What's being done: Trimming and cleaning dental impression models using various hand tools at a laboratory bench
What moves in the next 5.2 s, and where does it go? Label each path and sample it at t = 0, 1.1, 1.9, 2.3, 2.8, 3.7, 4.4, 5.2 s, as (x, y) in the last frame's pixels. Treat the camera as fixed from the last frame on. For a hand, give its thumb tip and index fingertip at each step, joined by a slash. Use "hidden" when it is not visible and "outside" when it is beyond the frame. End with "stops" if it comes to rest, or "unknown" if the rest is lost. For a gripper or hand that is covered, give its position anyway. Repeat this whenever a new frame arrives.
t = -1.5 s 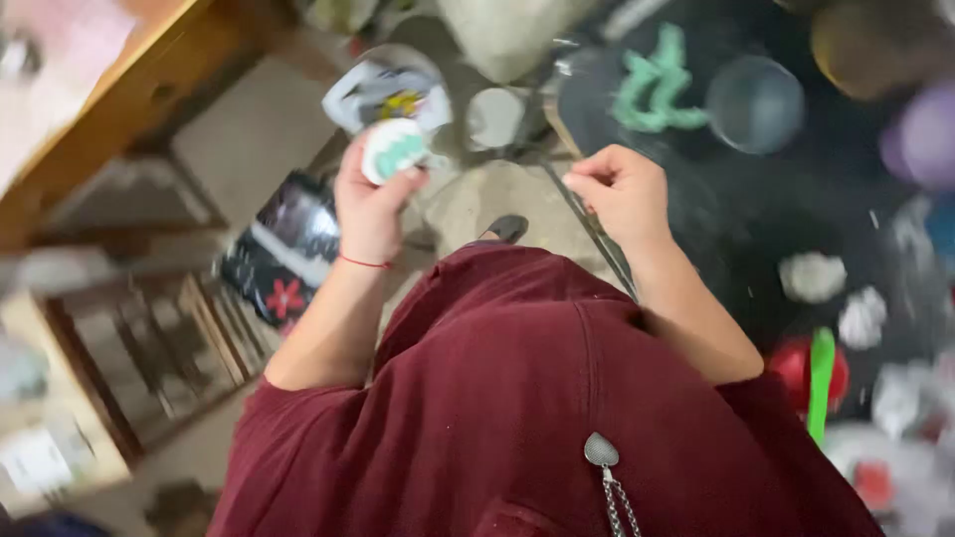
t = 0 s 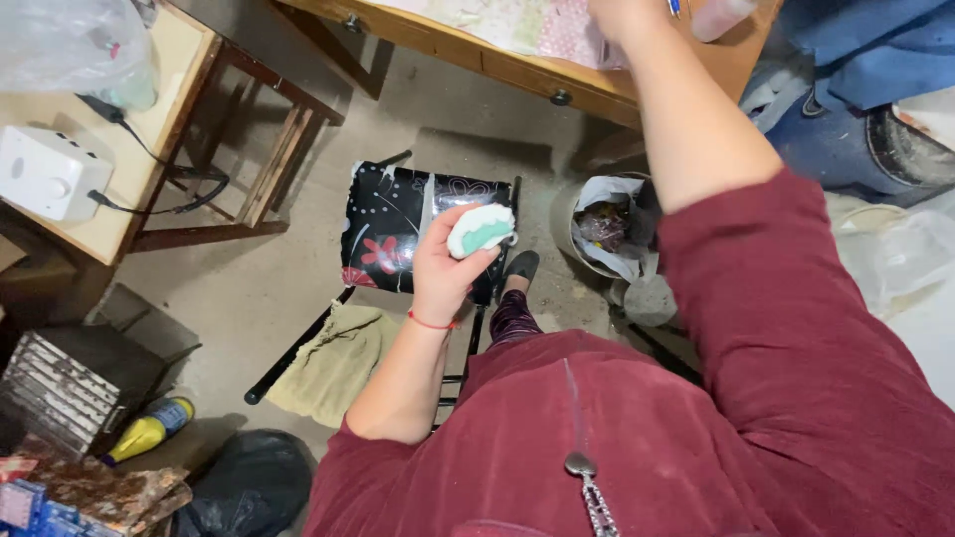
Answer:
white dental impression tray: (482, 230) outside outside outside outside outside outside outside
green dental cast: (485, 237) outside outside outside outside outside outside outside
left hand: (497, 250)/(477, 210) outside outside outside outside outside outside outside
right hand: (591, 20)/(575, 2) outside outside outside outside outside outside outside

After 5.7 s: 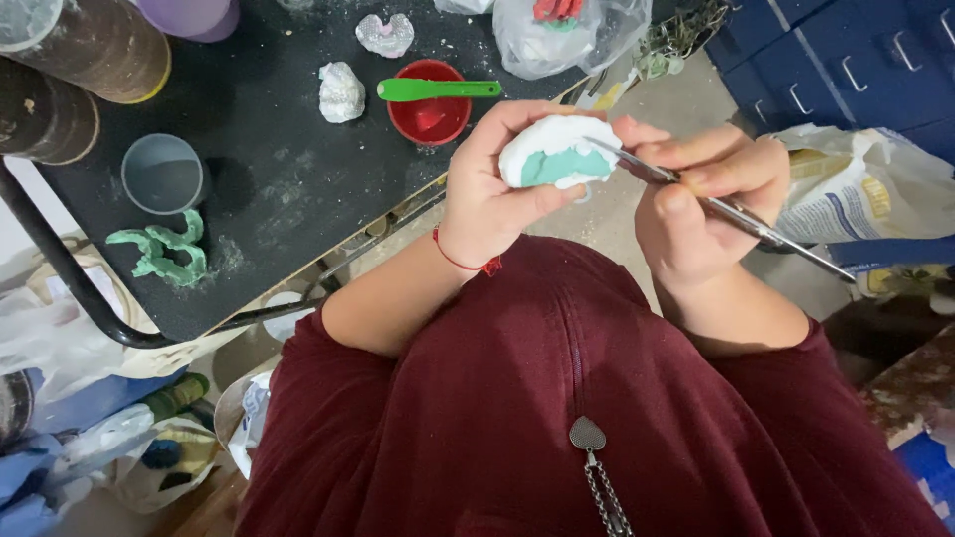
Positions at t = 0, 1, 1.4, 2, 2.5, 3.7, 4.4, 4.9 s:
white dental impression tray: (560, 151) (551, 138) (549, 121) (547, 130) (553, 144) (564, 131) (575, 115) (510, 142)
green dental cast: (566, 166) (555, 154) (553, 135) (554, 144) (554, 159) (566, 143) (584, 122) (515, 147)
wooden-handled plaster knife: (719, 207) (696, 167) (718, 177) (716, 149) (720, 145) (751, 139) (746, 113) hidden
left hand: (585, 193)/(558, 116) (572, 170)/(558, 101) (566, 161)/(548, 85) (552, 163)/(562, 95) (559, 183)/(566, 109) (565, 177)/(574, 100) (580, 141)/(571, 80) (534, 163)/(504, 123)
right hand: (672, 192)/(701, 181) (654, 175)/(681, 153) (637, 196)/(653, 175) (651, 162)/(682, 132) (656, 185)/(671, 147) (693, 144)/(709, 113) (668, 86)/(724, 75) unknown

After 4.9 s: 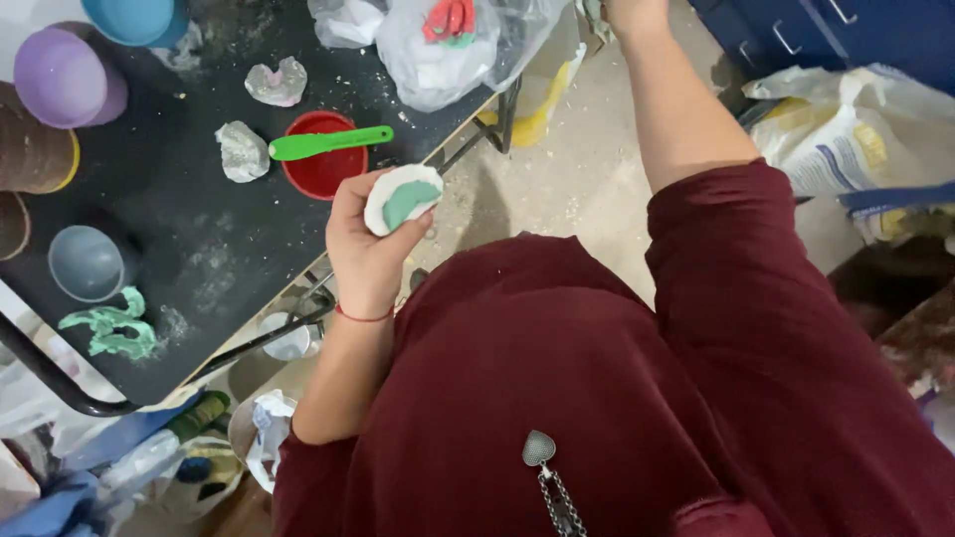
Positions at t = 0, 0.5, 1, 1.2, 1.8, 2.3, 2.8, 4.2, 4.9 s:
white dental impression tray: (403, 198) (341, 222) (229, 231) (179, 240) (237, 208) (304, 234) (349, 249) (356, 242) (355, 209)
green dental cast: (409, 203) (348, 224) (237, 233) (186, 243) (239, 210) (301, 239) (342, 262) (352, 255) (350, 220)
left hand: (433, 215)/(393, 180) (376, 227)/(324, 206) (266, 244)/(211, 208) (216, 256)/(159, 211) (248, 252)/(169, 173) (319, 278)/(272, 239) (334, 280)/(315, 264) (341, 267)/(305, 263) (330, 248)/(312, 228)

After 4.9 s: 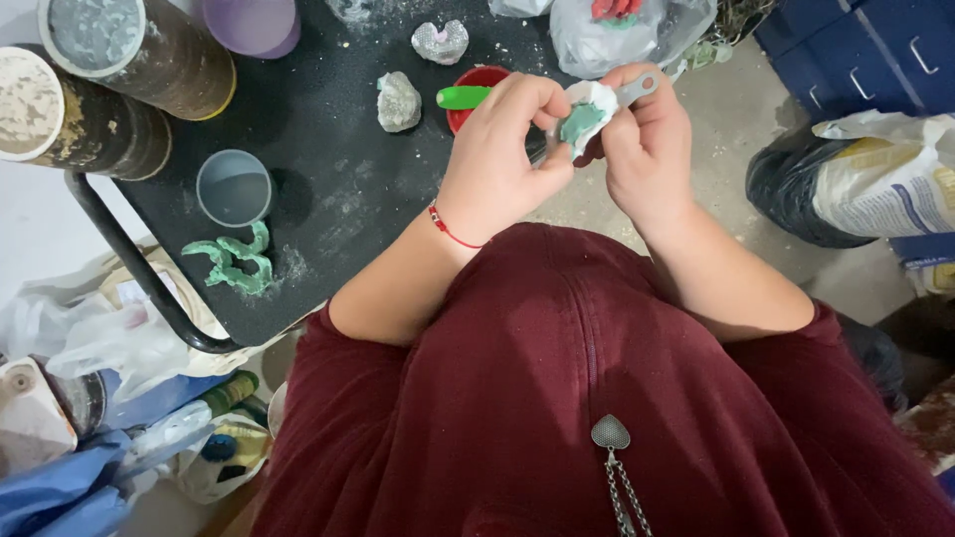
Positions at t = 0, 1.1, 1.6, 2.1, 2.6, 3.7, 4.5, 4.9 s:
white dental impression tray: (591, 112) (577, 110) (576, 112) (579, 108) (580, 107) (580, 110) (597, 98) (628, 98)
green dental cast: (580, 124) (563, 125) (561, 129) (563, 126) (564, 128) (563, 123) (539, 110) (437, 125)
left hand: (553, 150)/(558, 119) (540, 147)/(538, 117) (539, 151)/(538, 118) (538, 153)/(539, 118) (543, 152)/(542, 117) (562, 127)/(545, 125) (519, 126)/(519, 117) (437, 114)/(440, 111)
right hand: (613, 108)/(602, 94) (601, 115)/(591, 96) (599, 119)/(589, 100) (599, 114)/(591, 98) (601, 112)/(592, 96) (604, 118)/(590, 100) (624, 81)/(619, 74) (641, 103)/(648, 68)

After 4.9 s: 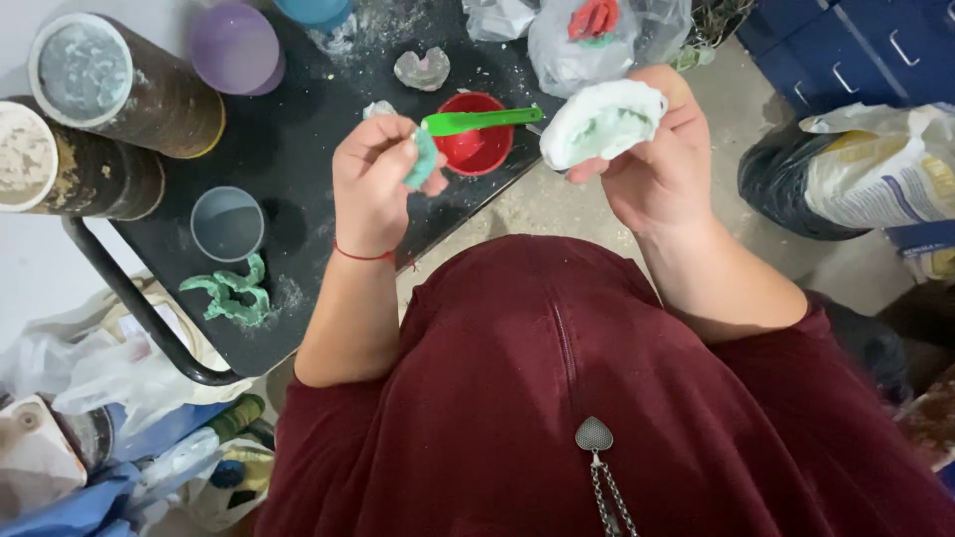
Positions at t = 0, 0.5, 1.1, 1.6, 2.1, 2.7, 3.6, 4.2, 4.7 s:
white dental impression tray: (603, 124) (600, 120) (564, 72) (440, 180) (374, 174) stops
green dental cast: (421, 157) (405, 190) (334, 232) (267, 257) (234, 272) (283, 254) (510, 220) (668, 172) (648, 183)
left hand: (420, 146)/(423, 143) (378, 167)/(414, 168) (270, 216)/(366, 184) (304, 242)/(301, 208) (285, 255)/(289, 231) (331, 228)/(314, 205) (472, 222)/(467, 226) (559, 199)/(559, 206) (576, 188)/(565, 162)
right hand: (616, 127)/(621, 95) (605, 144)/(616, 108) (576, 101)/(572, 42) (459, 197)/(450, 170) (399, 186)/(391, 176) (347, 261)/(347, 223) (537, 231)/(537, 191) (663, 184)/(675, 142) (646, 195)/(676, 156)

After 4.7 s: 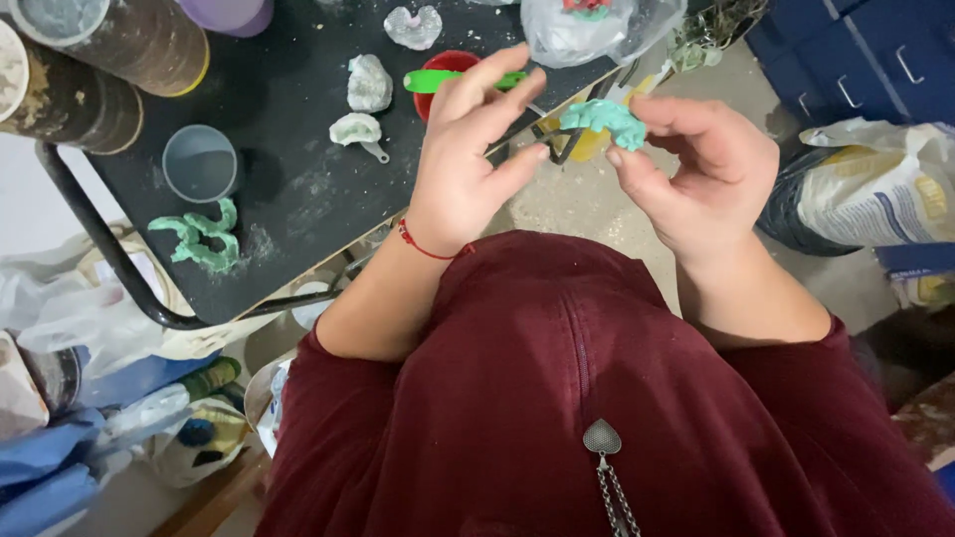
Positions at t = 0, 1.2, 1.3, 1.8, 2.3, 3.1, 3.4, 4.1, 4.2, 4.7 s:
green dental cast: (603, 121) (327, 204) (322, 198) (329, 188) (324, 186) (324, 186) (324, 186) (324, 186) (327, 190) (314, 145)
left hand: (542, 136)/(531, 105) (348, 203)/(334, 188) (341, 198)/(327, 182) (337, 188)/(332, 171) (319, 191)/(320, 176) (485, 86)/(557, 95) (524, 119)/(558, 116) (317, 188)/(325, 155) (328, 194)/(332, 164) (336, 151)/(324, 139)
right hand: (611, 149)/(642, 108) (516, 148)/(491, 114) (507, 153)/(468, 111) (442, 173)/(453, 176) (483, 157)/(489, 162) (479, 217)/(488, 144) (626, 156)/(641, 136) (549, 152)/(534, 125) (526, 153)/(512, 132) (490, 181)/(488, 174)

